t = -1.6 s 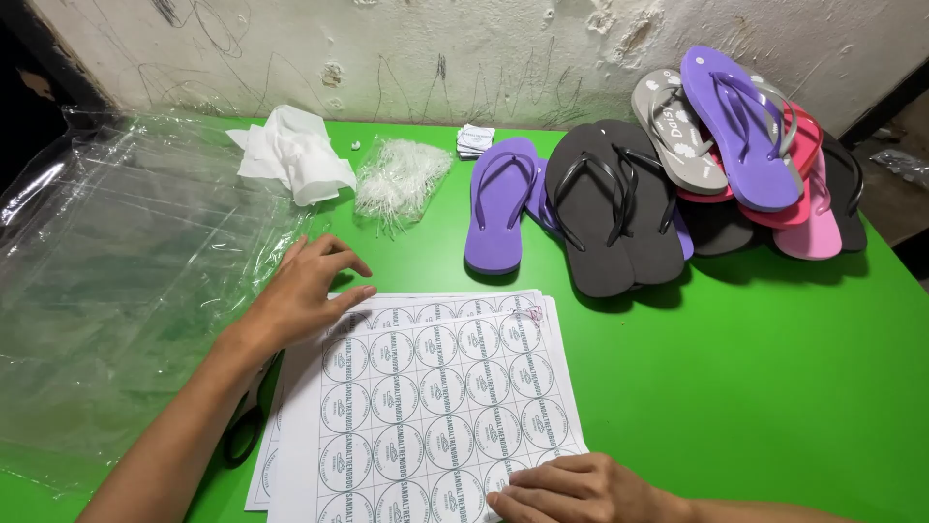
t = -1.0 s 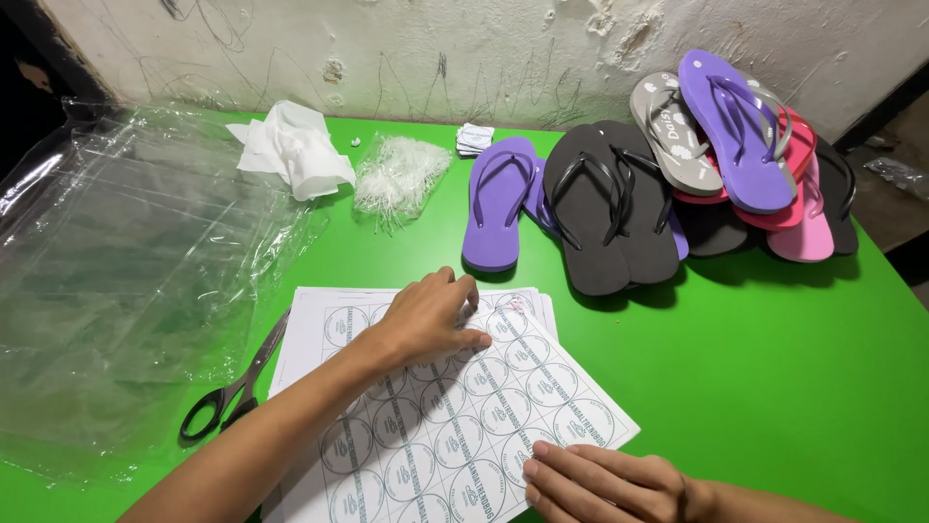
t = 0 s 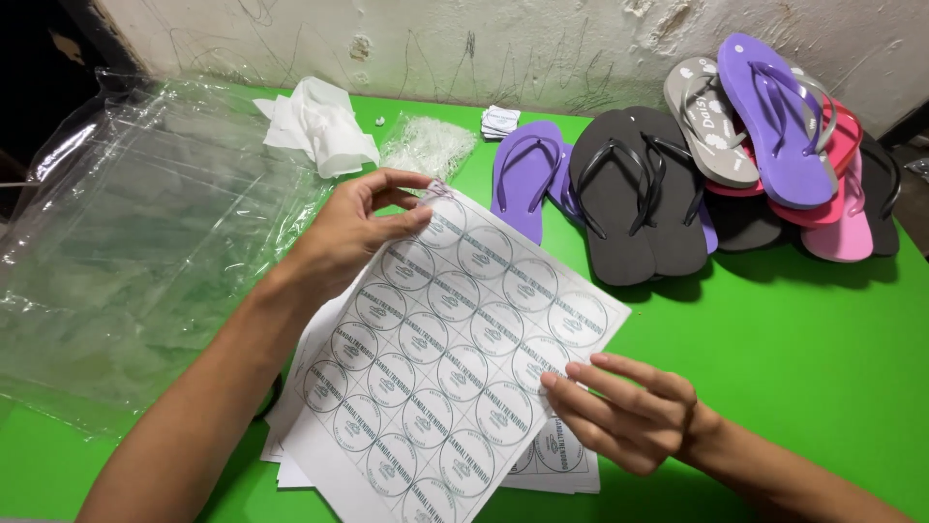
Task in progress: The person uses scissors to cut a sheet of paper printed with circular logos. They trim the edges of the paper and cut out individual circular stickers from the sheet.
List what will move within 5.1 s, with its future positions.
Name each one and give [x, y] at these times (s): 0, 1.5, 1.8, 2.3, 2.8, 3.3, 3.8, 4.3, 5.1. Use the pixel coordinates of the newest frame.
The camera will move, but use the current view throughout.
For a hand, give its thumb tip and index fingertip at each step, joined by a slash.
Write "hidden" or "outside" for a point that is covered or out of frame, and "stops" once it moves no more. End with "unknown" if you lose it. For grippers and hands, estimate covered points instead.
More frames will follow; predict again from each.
paper sheet printed with circular logos: [450, 363] [456, 410] [456, 410] [456, 410] [460, 389] [458, 389] [520, 418] [580, 368] [519, 330]
black-handled scissors: hidden [465, 308] [580, 331] [630, 339] [670, 314] [672, 317] [666, 320] [816, 321] [747, 317]
left hand: [429, 218]/[431, 185] [455, 286]/[446, 270] [574, 308]/[566, 287] [597, 302]/[591, 264] [470, 281]/[464, 268] [473, 279]/[482, 260] [585, 321]/[608, 267] [413, 277]/[455, 246] [427, 311]/[436, 315]
right hand: [545, 399]/[550, 400] [580, 404]/[555, 387] [636, 412]/[585, 374] [639, 399]/[589, 350] [648, 347]/[649, 315] [667, 345]/[645, 335] [625, 364]/[635, 319] [735, 348]/[756, 318] [693, 338]/[708, 316]

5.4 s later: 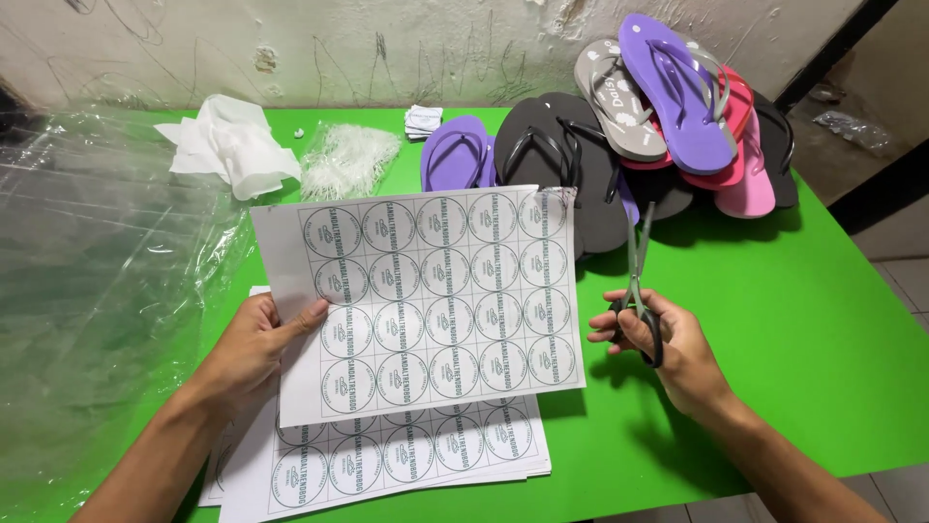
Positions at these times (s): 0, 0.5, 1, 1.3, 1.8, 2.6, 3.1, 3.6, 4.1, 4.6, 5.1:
paper sheet printed with circular logos: [428, 302] [421, 280] [411, 263] [407, 260] [417, 270] stops
black-handled scissors: [634, 291] [635, 375] [609, 423] [588, 410] [591, 406] [593, 414] [589, 412] [593, 414] [596, 411] stops
left hand: [340, 291]/[345, 307] [301, 299]/[318, 279] [284, 292]/[299, 267] [287, 289]/[301, 279] [294, 291]/[302, 294] [293, 296]/[304, 296] [285, 294]/[299, 268] [289, 296]/[303, 274] stops
right hand: [620, 314]/[606, 297] [626, 416]/[619, 382] [591, 458]/[591, 413] [574, 446]/[572, 413] [577, 442]/[573, 410] [579, 450]/[582, 422] [573, 456]/[577, 424] [576, 463]/[583, 429] [578, 459]/[592, 434] [579, 457]/[584, 427] [577, 458]/[585, 426]

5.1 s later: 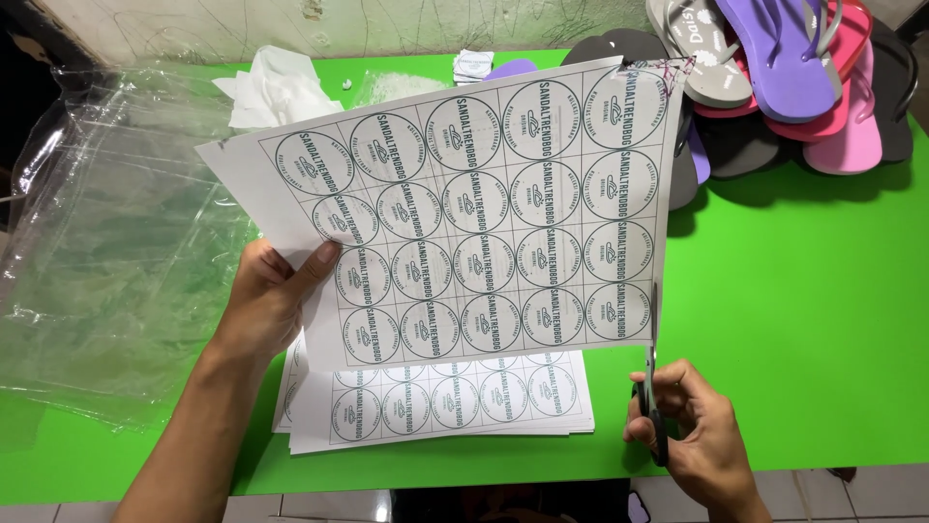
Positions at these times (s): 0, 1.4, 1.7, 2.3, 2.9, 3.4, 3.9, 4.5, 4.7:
paper sheet printed with circular logos: [469, 222] [486, 250] [487, 248] [487, 252] [489, 253] [501, 284] [496, 288] [502, 282] [501, 283]
black-handled scissors: [652, 373] [661, 385] [664, 379] [663, 385] [662, 387] [682, 393] [676, 399] [682, 391] [682, 390]
left hand: [335, 251]/[346, 226] [351, 267]/[322, 296] [349, 264]/[364, 253] [350, 267]/[366, 250] [351, 267]/[365, 260] [366, 280]/[340, 306] [365, 279]/[384, 250] [368, 281]/[360, 299] [367, 281]/[372, 291]
right hand: [627, 426]/[637, 393] [634, 426]/[662, 403] [635, 420]/[659, 400] [632, 426]/[658, 410] [631, 424]/[655, 408] [658, 443]/[659, 403] [626, 443]/[652, 398] [631, 427]/[662, 400] [629, 430]/[662, 404]

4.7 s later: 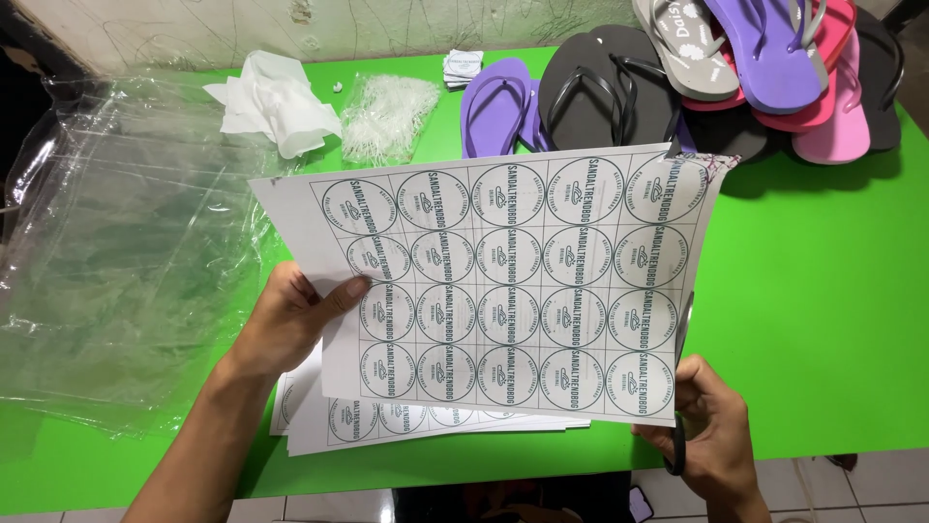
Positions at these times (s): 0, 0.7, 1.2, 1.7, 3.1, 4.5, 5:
paper sheet printed with circular logos: [496, 283] [499, 284] [499, 283] [513, 314] [512, 309] [516, 334] [519, 349]
black-handled scissors: [679, 385] [681, 376] [682, 370] [699, 363] [698, 334] [707, 321] [715, 317]
left hand: [363, 285]/[368, 295] [363, 288]/[373, 291] [363, 288]/[378, 286] [375, 302]/[391, 290] [376, 300]/[392, 288] [385, 311]/[405, 299] [391, 318]/[412, 306]
right hand: [628, 426]/[660, 400] [627, 422]/[659, 398] [626, 420]/[658, 396] [657, 418]/[673, 392] [643, 408]/[664, 390] [642, 405]/[670, 381] [656, 398]/[676, 384]

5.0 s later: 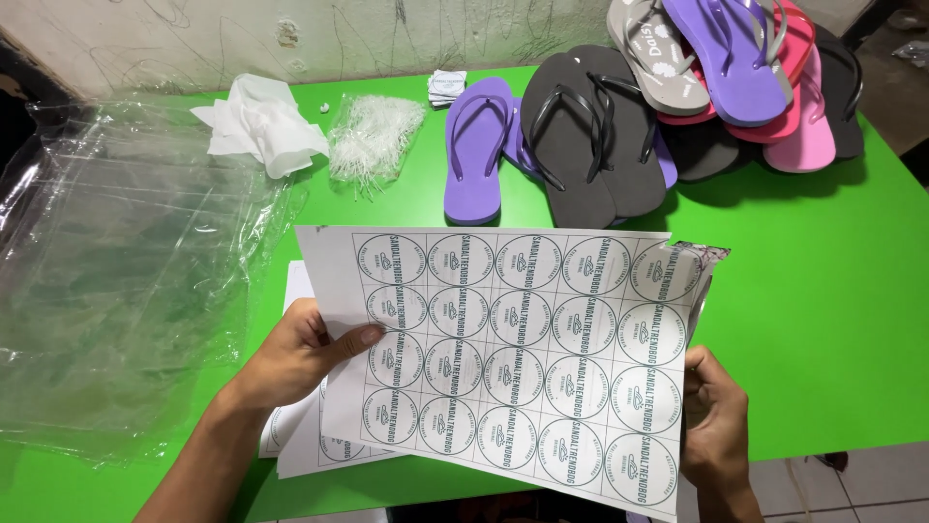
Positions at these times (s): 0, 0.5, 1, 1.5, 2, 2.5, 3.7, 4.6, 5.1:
paper sheet printed with circular logos: [505, 360] [507, 361] [503, 357] [505, 369] [508, 375] [508, 372] [490, 338] [524, 253] [585, 333]
black-handled scissors: [694, 323] [696, 318] [694, 319] [699, 323] [700, 325] [702, 322] [714, 344] [758, 330] [811, 263]
left hand: [378, 334]/[399, 322] [379, 338]/[402, 319] [377, 336]/[400, 324] [381, 341]/[404, 329] [384, 349]/[404, 339] [385, 350]/[408, 334] [373, 325]/[391, 315] [391, 300]/[405, 270] [326, 319]/[480, 344]
right hand: [641, 404]/[660, 389] [640, 400]/[663, 383] [638, 403]/[660, 384] [651, 394]/[667, 386] [645, 394]/[668, 377] [653, 384]/[667, 376] [744, 373]/[667, 349] [678, 352]/[700, 325] [728, 314]/[749, 277]

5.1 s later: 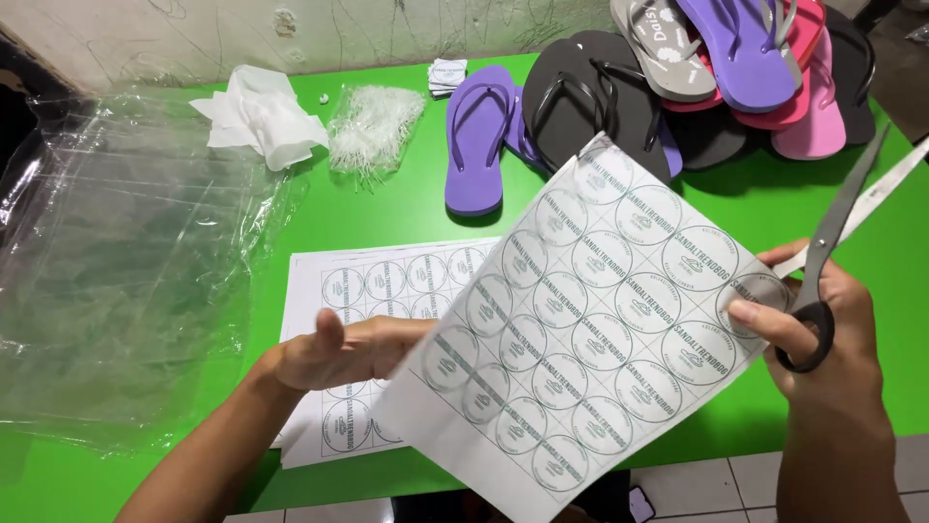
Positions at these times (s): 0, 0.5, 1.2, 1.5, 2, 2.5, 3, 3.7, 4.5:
paper sheet printed with circular logos: [588, 327] [584, 313] [426, 160] [427, 166] [551, 223] [580, 332] [442, 228] [458, 175] [484, 203]
black-handled scissors: [822, 254] [823, 238] [661, 362] [668, 355] [798, 369] [828, 275] [738, 334] [633, 386] [640, 369]
left hand: [322, 314]/[480, 338] [476, 322]/[495, 317] [382, 240]/[382, 241] [382, 246]/[391, 236] [433, 315]/[465, 264] [456, 324]/[453, 329] [364, 233]/[361, 229] [326, 191]/[327, 215] [346, 211]/[337, 240]
right hand: [735, 307]/[756, 269] [769, 283]/[802, 222] [653, 414]/[640, 374] [640, 408]/[639, 354] [719, 377]/[705, 376] [755, 301]/[763, 277] [702, 371]/[696, 337] [612, 431]/[626, 400] [622, 410]/[615, 367]

